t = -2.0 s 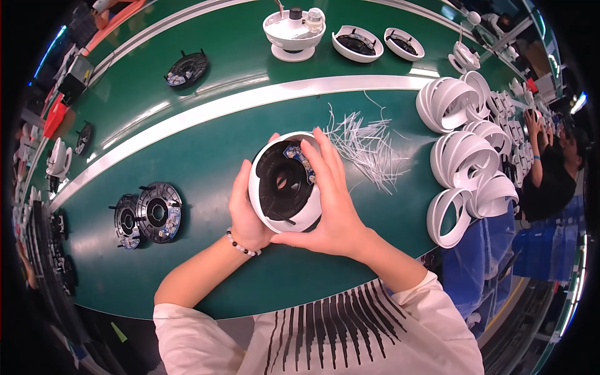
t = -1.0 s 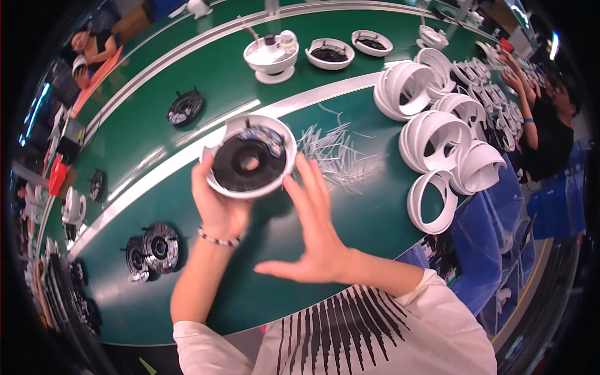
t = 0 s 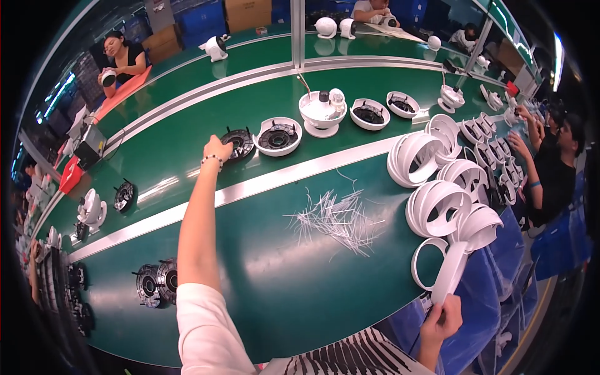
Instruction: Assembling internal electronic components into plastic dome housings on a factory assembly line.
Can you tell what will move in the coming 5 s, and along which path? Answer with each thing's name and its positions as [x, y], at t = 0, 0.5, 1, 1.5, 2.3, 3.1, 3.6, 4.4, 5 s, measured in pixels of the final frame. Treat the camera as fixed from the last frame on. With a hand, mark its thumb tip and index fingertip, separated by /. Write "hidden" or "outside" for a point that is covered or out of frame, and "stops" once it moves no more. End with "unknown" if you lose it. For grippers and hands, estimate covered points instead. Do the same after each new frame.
white plastic housing ring: [450, 272] [302, 293] [296, 266] [280, 239] [275, 247] [270, 244] [266, 130] [359, 117] [359, 117]
black disc with circuit board: [236, 144] [227, 182] [218, 212] [263, 251] [268, 249] [267, 245] [266, 130] [359, 117] [359, 117]
white plastic housing ring: [431, 263] [431, 263] [431, 263] [431, 263] [431, 263] [431, 263] [431, 263] [304, 298] [297, 245]
black disc with circuit board: [125, 195] [125, 195] [125, 195] [125, 195] [125, 195] [125, 195] [125, 195] [199, 166] [224, 191]
left hand: [230, 143]/[215, 134] [210, 187]/[213, 171] [227, 229]/[211, 204] [228, 239]/[274, 224] [237, 231]/[266, 222] [243, 237]/[272, 222] [236, 115]/[245, 116] [195, 163]/[186, 153] [219, 191]/[210, 176]
right hand: [438, 300]/[438, 297] [321, 329]/[310, 324] [287, 304]/[301, 241] [269, 283]/[298, 206] [266, 291]/[272, 230] [264, 279]/[278, 221] [394, 269]/[415, 244] [329, 329]/[320, 323] [286, 292]/[309, 215]

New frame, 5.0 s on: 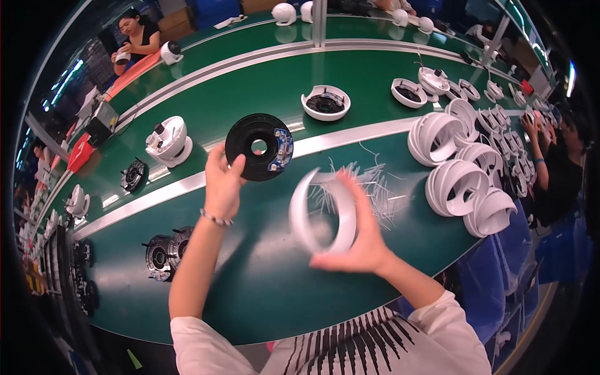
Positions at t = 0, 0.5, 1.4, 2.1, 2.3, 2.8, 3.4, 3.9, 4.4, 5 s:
white plastic housing ring: [323, 214] [317, 200] [307, 215] [300, 219] [303, 205] [347, 182] [330, 105] [415, 112] stops
black disc with circuit board: [259, 147] [315, 194] [300, 212] [295, 216] [306, 201] [373, 178] [333, 104] [415, 113] stops
white plastic housing ring: [460, 188] [460, 188] [460, 188] [460, 188] [460, 188] [460, 188] [455, 187] [460, 191] [452, 233] [301, 276]
black disc with circuit board: [134, 175] [134, 175] [134, 175] [134, 175] [134, 175] [134, 175] [134, 175] [134, 175] [185, 174] [205, 221]
left hand: [244, 156]/[235, 142] [269, 182]/[307, 170] [280, 188]/[307, 190] [285, 198]/[305, 197] [277, 185]/[300, 183] [307, 158]/[327, 163] [316, 114]/[303, 116] [188, 147]/[182, 138] [210, 153]/[207, 142] [214, 176]/[216, 158]
right hand: [317, 258]/[342, 179] [310, 246]/[341, 164] [310, 256]/[321, 178] [304, 255]/[310, 184] [306, 243]/[318, 180] [353, 208]/[369, 173] [440, 179]/[445, 185] [457, 192]/[469, 191] [428, 267]/[433, 261] [313, 304]/[289, 257]

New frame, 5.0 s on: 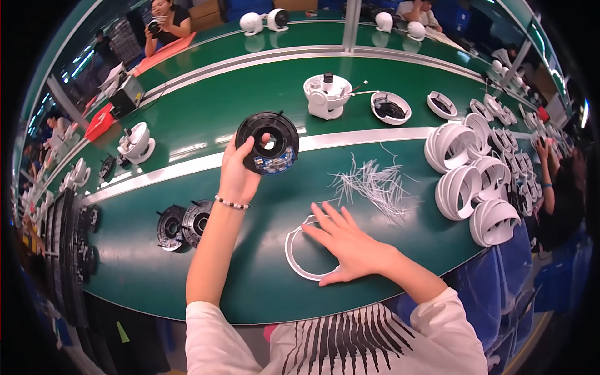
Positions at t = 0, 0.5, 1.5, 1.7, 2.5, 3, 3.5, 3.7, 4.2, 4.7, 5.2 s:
white plastic housing ring: [316, 250] [316, 228] [332, 189] [332, 188] [344, 172] [348, 175] [347, 173] [350, 169] [347, 169] [352, 160] [356, 164]
black disc with circuit board: [267, 142] [285, 144] [341, 173] [340, 172] [362, 158] [364, 162] [360, 173] [366, 166] [360, 165] [370, 157] [374, 161]
left hand: [250, 139]/[253, 125] [280, 158]/[262, 128] [309, 157]/[338, 158] [294, 154]/[340, 160] [318, 142]/[345, 140] [326, 152]/[350, 164] [317, 145]/[332, 146] [344, 172]/[339, 149] [342, 162]/[332, 146] [347, 166]/[343, 146] [346, 180]/[338, 156]
right hand: [325, 279]/[308, 227] [327, 260]/[319, 188] [328, 224]/[357, 151] [329, 226]/[352, 152] [340, 208]/[361, 156] [360, 192]/[372, 170] [365, 186]/[375, 162] [371, 179]/[377, 156] [368, 179]/[370, 153] [380, 164]/[375, 145] [381, 179]/[383, 154]

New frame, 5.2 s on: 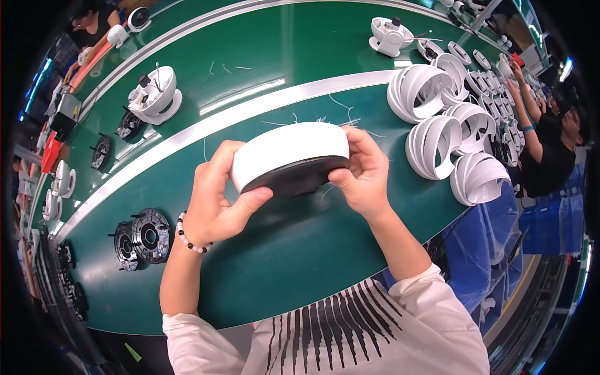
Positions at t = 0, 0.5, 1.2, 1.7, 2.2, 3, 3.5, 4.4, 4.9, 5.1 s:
white plastic housing ring: [291, 153] [286, 164] [266, 191] [267, 202] [258, 208] [263, 180] [283, 181] [416, 136] [409, 92] [408, 104]
black disc with circuit board: [295, 177] [292, 190] [266, 194] [268, 203] [258, 209] [262, 182] [282, 199] [409, 129] [406, 92] [405, 103]
left hand: [272, 191]/[257, 154] [278, 201]/[250, 157] [187, 159]/[263, 147] [214, 161]/[273, 157] [221, 178]/[264, 171] [222, 145]/[273, 151] [232, 147]/[275, 161] [362, 46]/[351, 36] [375, 39]/[372, 58] [352, 10]/[355, 35]
right hand: [328, 177]/[330, 133] [316, 192]/[324, 149] [287, 241]/[285, 209] [279, 251]/[269, 158] [276, 254]/[257, 163] [290, 217]/[283, 182] [307, 202]/[315, 159] [412, 195]/[415, 170] [399, 163]/[400, 154] [396, 171]/[400, 163]

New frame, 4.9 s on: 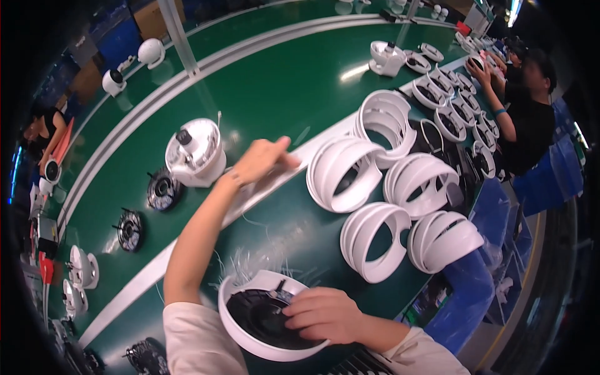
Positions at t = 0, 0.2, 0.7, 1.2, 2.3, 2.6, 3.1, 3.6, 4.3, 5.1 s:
white plastic housing ring: [274, 316] [272, 325] [262, 333] [269, 332] [240, 291] [192, 211] [190, 177] [288, 167] stops
black disc with circuit board: [270, 317] [269, 326] [261, 334] [270, 331] [239, 285] [191, 209] [223, 194] [287, 167] stops
white plastic housing ring: [378, 241] [378, 241] [378, 241] [378, 241] [378, 241] [378, 241] [378, 241] [378, 241] [385, 253] [292, 345]
black disc with circuit board: [164, 188] [164, 188] [164, 188] [216, 158] [182, 188] [146, 231] [148, 345] [187, 278] [212, 288] [207, 291]
black disc with circuit board: [129, 230] [129, 230] [129, 230] [129, 230] [182, 241] [146, 287] hidden hidden [190, 352] [190, 352]
left hand: [279, 137]/[286, 156] [215, 157]/[236, 180] [189, 171]/[176, 160] [194, 176]/[177, 169] [150, 227]/[142, 226] [118, 282]/[107, 277] outside/[129, 364] [175, 318]/[162, 303] [190, 359]/[177, 342] [197, 355]/[173, 334]
right hand: [298, 339]/[298, 333] [297, 346]/[299, 339] [284, 356]/[289, 346] [284, 360]/[293, 348] [244, 332]/[235, 339] [192, 251]/[181, 254] [189, 236]/[163, 228] [385, 284]/[392, 281] [371, 278]/[382, 276] outside/[272, 347]

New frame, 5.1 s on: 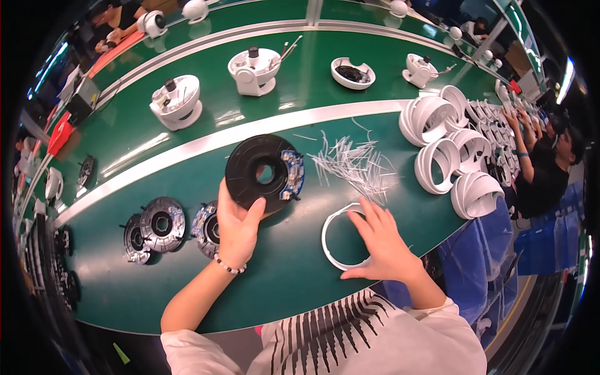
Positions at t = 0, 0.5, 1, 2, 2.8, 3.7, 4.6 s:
white plastic housing ring: [352, 237] [341, 151] [319, 178] [291, 216] [213, 138] [208, 116] [208, 116]
black disc with circuit board: [264, 173] [321, 154] [308, 181] [288, 217] [209, 141] [208, 118] [208, 118]
black disc with circuit board: [212, 230] [212, 230] [212, 230] [212, 230] [212, 230] [236, 251] [270, 222]
left hand: [263, 198]/[242, 167] [329, 204]/[325, 174] [270, 155]/[299, 146] [259, 190]/[296, 175] [185, 130]/[206, 123] [144, 211]/[139, 188] [271, 220]/[268, 203]
right hand: [349, 273]/[355, 211] [342, 208]/[380, 118] [336, 233]/[358, 131] [289, 259]/[308, 164] [403, 213]/[424, 188] [253, 268]/[247, 266] [442, 156]/[444, 138]

